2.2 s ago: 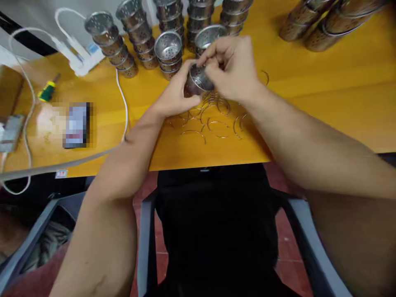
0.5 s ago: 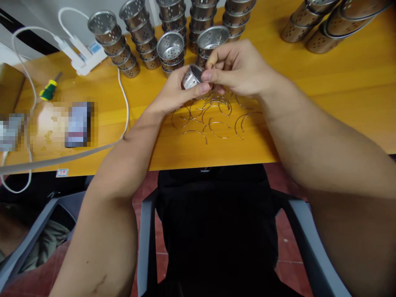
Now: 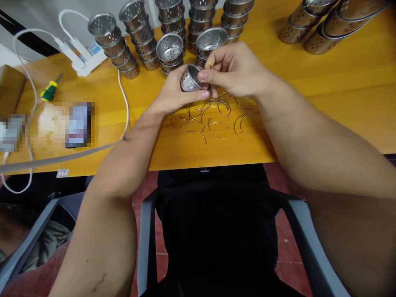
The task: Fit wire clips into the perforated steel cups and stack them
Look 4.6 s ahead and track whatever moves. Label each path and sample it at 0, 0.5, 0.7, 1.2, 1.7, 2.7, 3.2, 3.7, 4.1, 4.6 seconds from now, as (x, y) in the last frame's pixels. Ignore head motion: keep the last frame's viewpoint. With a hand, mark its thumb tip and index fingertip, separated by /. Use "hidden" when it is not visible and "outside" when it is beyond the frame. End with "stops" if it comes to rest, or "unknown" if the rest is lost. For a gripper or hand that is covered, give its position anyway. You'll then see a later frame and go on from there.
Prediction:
perforated steel cup: (192, 79) (192, 78) (192, 78) (192, 77) (193, 77) (189, 69) (222, 15) (220, 21) (217, 33) (218, 33)
stack of perforated steel cups: (210, 45) (210, 45) (210, 45) (210, 45) (210, 45) (210, 45) (210, 45) (210, 45) (210, 45) (212, 60)
curved wire clip: (196, 76) (196, 75) (196, 75) (195, 74) (195, 74) (192, 71) (223, 9) (219, 12) (216, 29) (218, 27)
left hand: (213, 96)/(200, 81) (211, 94)/(198, 80) (210, 93)/(198, 81) (210, 92)/(199, 80) (211, 94)/(198, 78) (204, 86)/(193, 56) (199, 89)/(195, 41) (205, 100)/(204, 55) (205, 99)/(203, 64) (207, 100)/(208, 67)
right hand: (195, 87)/(204, 80) (194, 86)/(205, 78) (196, 82)/(205, 77) (195, 82)/(205, 78) (195, 81)/(206, 78) (189, 93)/(187, 81) (214, 46)/(222, 32) (215, 49)/(225, 18) (212, 53)/(217, 37) (210, 67)/(220, 25)

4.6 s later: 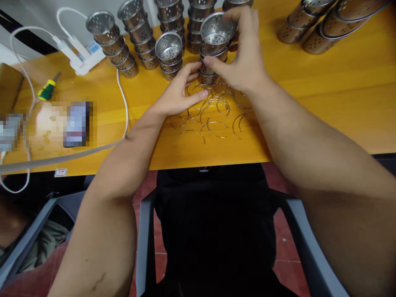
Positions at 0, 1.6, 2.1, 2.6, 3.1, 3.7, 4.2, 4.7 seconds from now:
perforated steel cup: (217, 31) hidden outside stops
stack of perforated steel cups: (211, 59) hidden (279, 21) stops
perforated steel cup: (169, 47) (169, 47) (169, 47) (169, 47) (171, 49) (172, 53) (170, 44) (180, 47)
perforated steel cup: (171, 65) (171, 65) (171, 65) (171, 65) (171, 65) (175, 69) (176, 57) (193, 45)
perforated steel cup: (171, 75) (171, 75) (171, 75) (171, 75) (171, 75) (179, 78) (183, 71) (207, 51)
left hand: (206, 99)/(207, 67) (207, 103)/(205, 83) (208, 102)/(205, 84) (207, 102)/(205, 84) (180, 61)/(176, 38) (179, 71)/(173, 67) (187, 55)/(176, 60) (215, 64)/(212, 53)

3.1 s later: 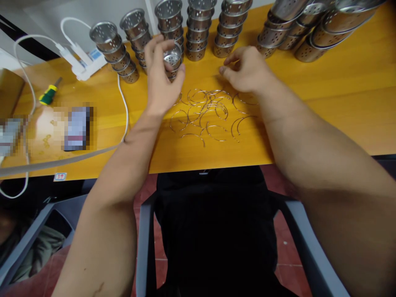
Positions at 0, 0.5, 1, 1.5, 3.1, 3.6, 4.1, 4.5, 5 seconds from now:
perforated steel cup: (171, 57) (172, 61) (170, 52) (180, 56) (169, 69) (172, 71) (180, 71) (179, 64) (188, 70)
perforated steel cup: (172, 73) (176, 75) (177, 65) (193, 56) (174, 82) hidden hidden hidden hidden
perforated steel cup: (173, 80) (179, 84) (183, 77) (207, 61) (221, 69) (217, 70) stops
curved wire clip: hidden hidden hidden hidden hidden hidden (201, 95) (200, 86) (211, 64)
left hand: (180, 68)/(176, 47) (179, 77)/(173, 73) (187, 63)/(176, 66) (213, 72)/(210, 60) (184, 85)/(166, 69) (180, 86)/(171, 68) (188, 87)/(179, 63) (190, 83)/(166, 44) (198, 86)/(189, 56)
right hand: (222, 72)/(225, 70) (218, 76)/(221, 76) (216, 76)/(218, 76) (188, 87)/(202, 66) (214, 83)/(218, 76) (206, 94)/(205, 88) (210, 101)/(208, 100) (205, 92)/(210, 85) (205, 73)/(210, 69)

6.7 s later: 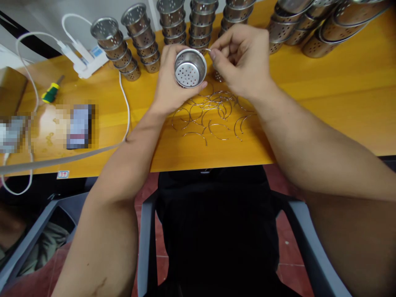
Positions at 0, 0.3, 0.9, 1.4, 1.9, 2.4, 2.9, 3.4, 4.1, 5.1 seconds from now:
perforated steel cup: (190, 69) (194, 68) (194, 71) (195, 73) (196, 75) (197, 76) (193, 77) (194, 80) (194, 80) (188, 71)
curved wire clip: (204, 50) (200, 57) (205, 56) (202, 58) (200, 65) (200, 67) (200, 73) (197, 76) (197, 76) (192, 69)
left hand: (200, 93)/(185, 52) (201, 88)/(195, 48) (211, 88)/(195, 57) (212, 92)/(197, 60) (212, 94)/(199, 65) (211, 99)/(198, 64) (209, 91)/(200, 71) (203, 99)/(204, 75) (205, 95)/(199, 73) (201, 90)/(190, 57)
right hand: (201, 55)/(208, 60) (200, 66)/(203, 64) (202, 63)/(207, 64) (198, 65)/(208, 65) (197, 69)/(205, 69) (203, 70)/(202, 68) (197, 79)/(207, 76) (193, 83)/(209, 78) (190, 82)/(209, 77) (194, 69)/(201, 82)

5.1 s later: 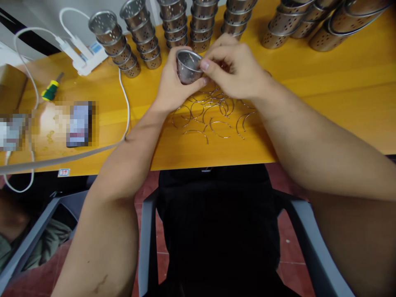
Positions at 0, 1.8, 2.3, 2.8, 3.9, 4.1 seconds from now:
perforated steel cup: (189, 67) (239, 38) (243, 53) (245, 49) stops
perforated steel cup: (176, 67) (176, 67) (181, 73) (180, 63) (184, 64) (185, 64)
curved wire clip: (192, 64) (242, 35) (244, 49) stops
left hand: (202, 87)/(191, 52) (174, 66)/(182, 44) (184, 87)/(175, 61) (178, 82)/(172, 53) (186, 83)/(175, 51) (186, 83)/(176, 52)
right hand: (195, 64)/(202, 78) (224, 55)/(248, 27) (232, 70)/(248, 35) unknown

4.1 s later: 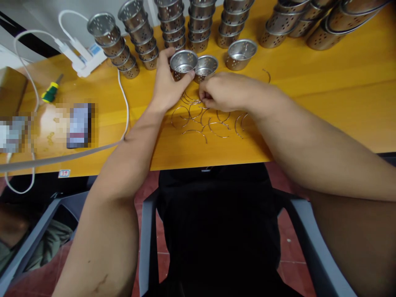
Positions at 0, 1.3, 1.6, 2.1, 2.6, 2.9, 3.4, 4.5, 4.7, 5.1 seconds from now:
perforated steel cup: (183, 64) (183, 52) (185, 52) (182, 58) (186, 60) (186, 59) (188, 62) (192, 66) stops
curved wire clip: (196, 103) (192, 81) (194, 80) (192, 80) (200, 78) (199, 78) (200, 80) (202, 65) (203, 61) (201, 56)
left hand: (185, 84)/(174, 53) (188, 76)/(168, 40) (185, 79)/(171, 39) (187, 78)/(171, 46) (185, 84)/(175, 49) (188, 85)/(175, 48) (189, 82)/(179, 50) (191, 92)/(186, 54) (192, 92)/(186, 53) (193, 88)/(189, 54)
right hand: (207, 104)/(204, 105) (198, 87)/(202, 86) (196, 90)/(195, 82) (200, 82)/(202, 85) (206, 84)/(197, 85) (204, 90)/(196, 82) (207, 89)/(197, 85) (203, 72)/(206, 69) (202, 77)/(198, 60) (201, 61)/(199, 42)

